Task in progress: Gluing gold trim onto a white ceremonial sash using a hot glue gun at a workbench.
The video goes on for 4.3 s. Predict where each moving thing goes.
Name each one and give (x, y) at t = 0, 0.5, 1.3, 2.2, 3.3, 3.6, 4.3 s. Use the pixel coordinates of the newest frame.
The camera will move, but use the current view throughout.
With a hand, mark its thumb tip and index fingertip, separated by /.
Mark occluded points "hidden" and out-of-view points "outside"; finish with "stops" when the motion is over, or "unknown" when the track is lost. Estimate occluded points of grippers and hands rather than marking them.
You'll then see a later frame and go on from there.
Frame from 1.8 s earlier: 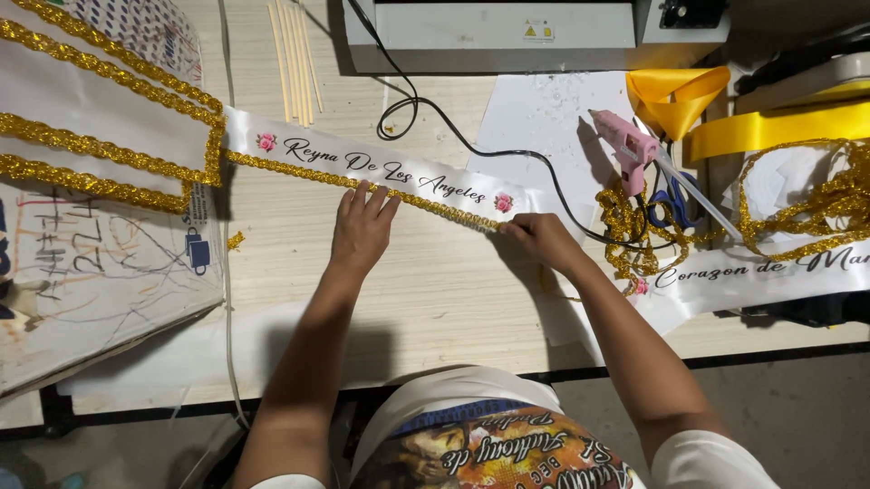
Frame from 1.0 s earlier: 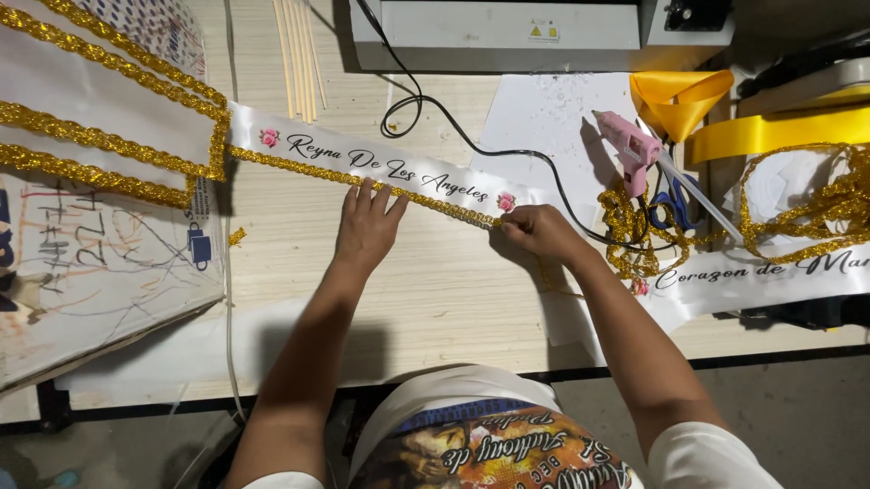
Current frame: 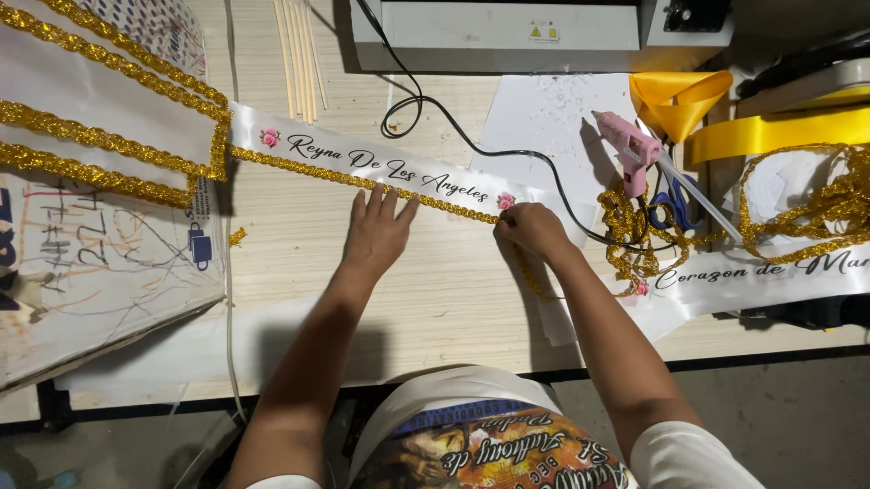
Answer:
left hand: (404, 219)/(414, 195) (414, 225)/(422, 199) stops
right hand: (500, 228)/(506, 224) (499, 228)/(515, 221) (498, 233)/(487, 218) (478, 228)/(470, 212) (470, 235)/(471, 214) (475, 236)/(479, 211) (476, 230)/(486, 210)

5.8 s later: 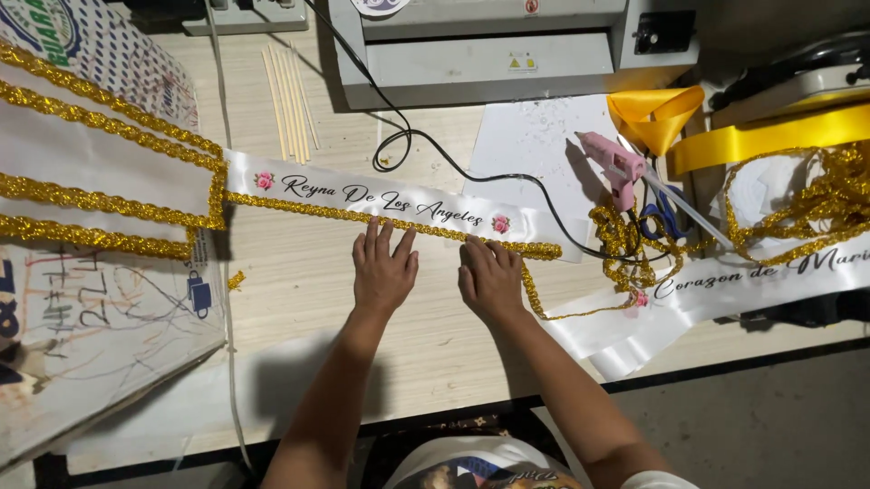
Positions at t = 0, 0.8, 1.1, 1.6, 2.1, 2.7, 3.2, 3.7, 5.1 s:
left hand: (415, 253)/(412, 227) (406, 256)/(396, 230) (405, 256)/(397, 231) (404, 250)/(396, 225) (402, 246)/(395, 221) (403, 244)/(395, 220) (399, 240)/(395, 221) (397, 239)/(395, 226) (429, 252)/(427, 230)
right hand: (465, 268)/(469, 243) (456, 265)/(456, 242) (428, 262)/(426, 234) (473, 267)/(475, 239) (467, 264)/(472, 234) (471, 246)/(473, 236) (497, 249)/(500, 245) (509, 248)/(512, 247) (479, 271)/(485, 239)

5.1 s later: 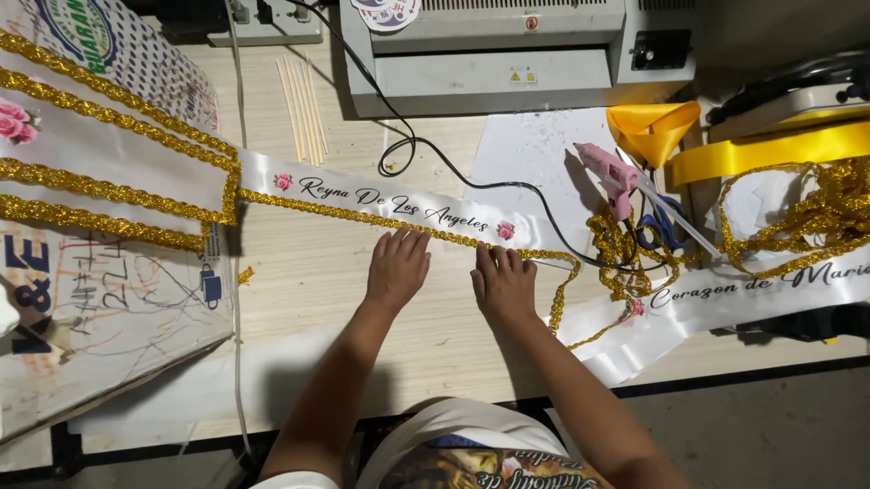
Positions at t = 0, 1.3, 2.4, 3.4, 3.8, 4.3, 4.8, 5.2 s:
white sash printed "Reyna De Los Angeles": (397, 204) (327, 173) stops
gold braided trim: (428, 232) (398, 218) (401, 213) (402, 216) (403, 217) (408, 214) (412, 216) (419, 221)
left hand: (427, 254)/(425, 233) (213, 118)/(195, 104) (514, 271)/(518, 258) (421, 244)/(423, 239) (425, 233)/(428, 223) (426, 225)/(429, 218) (416, 255)/(414, 251) (408, 255)/(410, 249)
right hand: (476, 274)/(482, 244) (542, 243)/(537, 232) (521, 259)/(517, 262) (528, 250)/(529, 266) (502, 248)/(506, 239) (521, 265)/(523, 249) (502, 257)/(497, 246) (444, 272)/(440, 260)

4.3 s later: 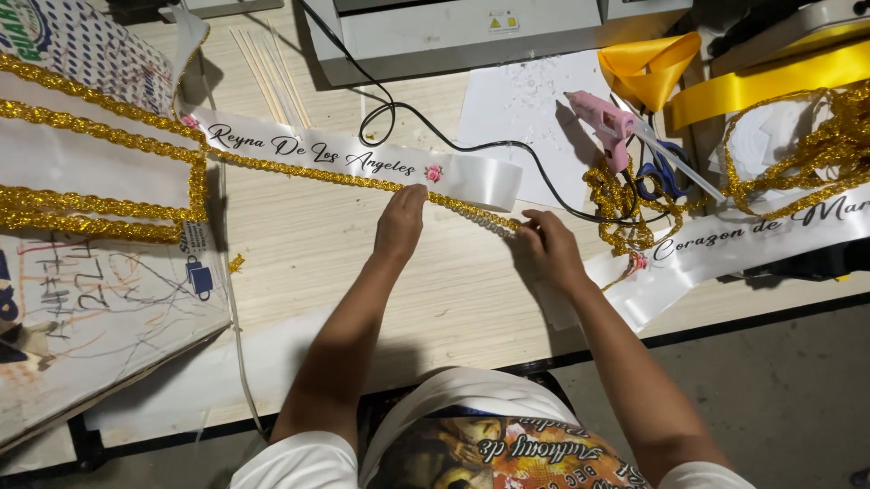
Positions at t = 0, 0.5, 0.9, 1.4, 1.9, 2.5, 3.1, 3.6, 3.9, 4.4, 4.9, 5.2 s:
gold braided trim: (402, 189) (407, 190) (415, 194) (420, 198) (415, 193) (413, 193) (414, 191) (410, 189) (409, 190) (405, 190) (407, 190) (413, 190)
pink hot glue gun: (608, 122) (608, 122) (608, 122) (608, 122) (608, 122) (612, 115) (659, 109) (555, 140) (470, 174) (542, 170) (484, 164) (517, 167)
left hand: (422, 199)/(424, 191) (413, 230)/(412, 227) (406, 231)/(407, 225) (428, 211)/(425, 200) (413, 199)/(415, 196) (420, 197)/(413, 189) (418, 196)/(413, 190) (413, 191)/(410, 185) stops
right hand: (523, 232)/(524, 215) (503, 225)/(497, 215) (444, 245)/(439, 233) (411, 265)/(402, 257) (501, 219)/(499, 204) (611, 141)/(627, 125) (645, 133)/(647, 127) (556, 165)/(556, 158) (481, 190)/(482, 183) (556, 179)/(556, 185) (504, 174)/(505, 170) (525, 177)/(524, 180)

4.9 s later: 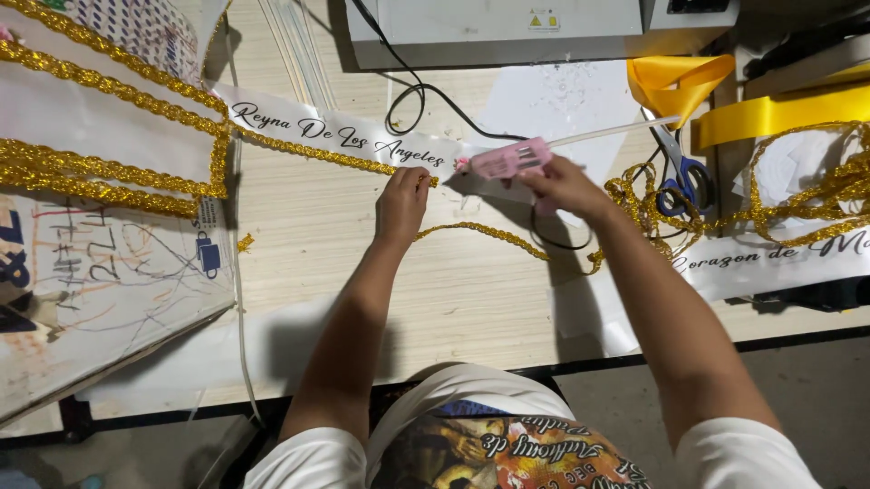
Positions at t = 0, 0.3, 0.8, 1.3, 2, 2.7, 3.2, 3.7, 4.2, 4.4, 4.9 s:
white sash printed "Reyna De Los Angeles": (345, 134) (360, 138) (374, 134) (378, 133) (378, 133) (378, 133) (378, 133) (378, 133) (378, 133) (371, 134) (373, 138)
gold braided trim: (431, 181) (437, 181) (450, 182) stops
pink hot glue gun: (514, 162) (545, 168) (636, 139) (626, 139) stops
left hand: (428, 180)/(425, 174) (429, 181)/(426, 177) (438, 186)/(434, 173) (490, 202)/(489, 189) (608, 248)/(626, 238) (601, 238)/(620, 224) (612, 231)/(615, 219) (593, 235)/(588, 231) (549, 223)/(553, 214) (527, 219)/(542, 204) (528, 234)/(536, 217)
right hand: (527, 174)/(527, 170) (547, 179)/(543, 181) (622, 158)/(626, 150) (643, 222)/(639, 218) (617, 233)/(608, 241) (610, 227)/(603, 235) (615, 226)/(601, 227) (598, 236)/(592, 238) (573, 244)/(575, 246) (577, 222)/(582, 214) (580, 213)/(585, 211)

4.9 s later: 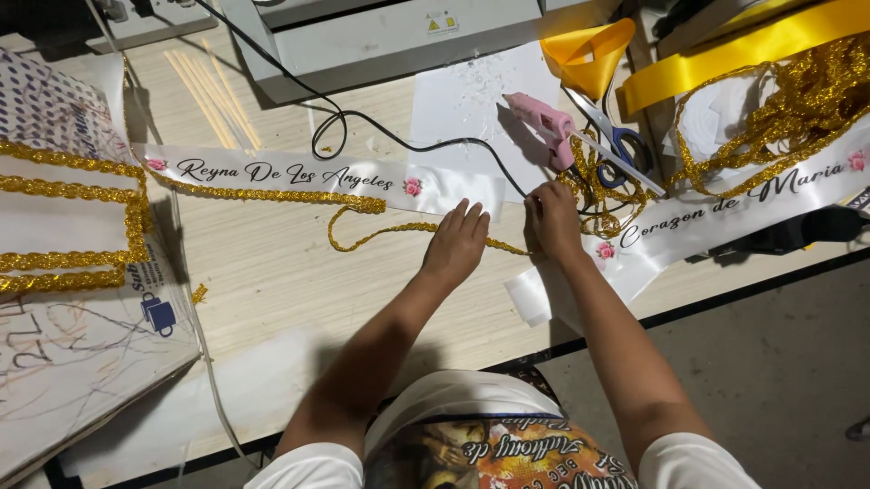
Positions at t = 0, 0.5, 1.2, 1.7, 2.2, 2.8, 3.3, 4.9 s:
left hand: (479, 233)/(484, 214) (510, 212)/(510, 197) (513, 185)/(511, 181) (511, 190)/(511, 183) (525, 180)/(522, 181) (317, 165)/(319, 165) (469, 139)/(471, 123) (374, 106)/(380, 103)
right hand: (528, 201)/(532, 198) (541, 191)/(542, 184) (533, 204)/(533, 184) (539, 202)/(539, 178) (547, 205)/(552, 180) (538, 134)/(546, 122) (550, 145)/(559, 132) (817, 39)/(819, 45)

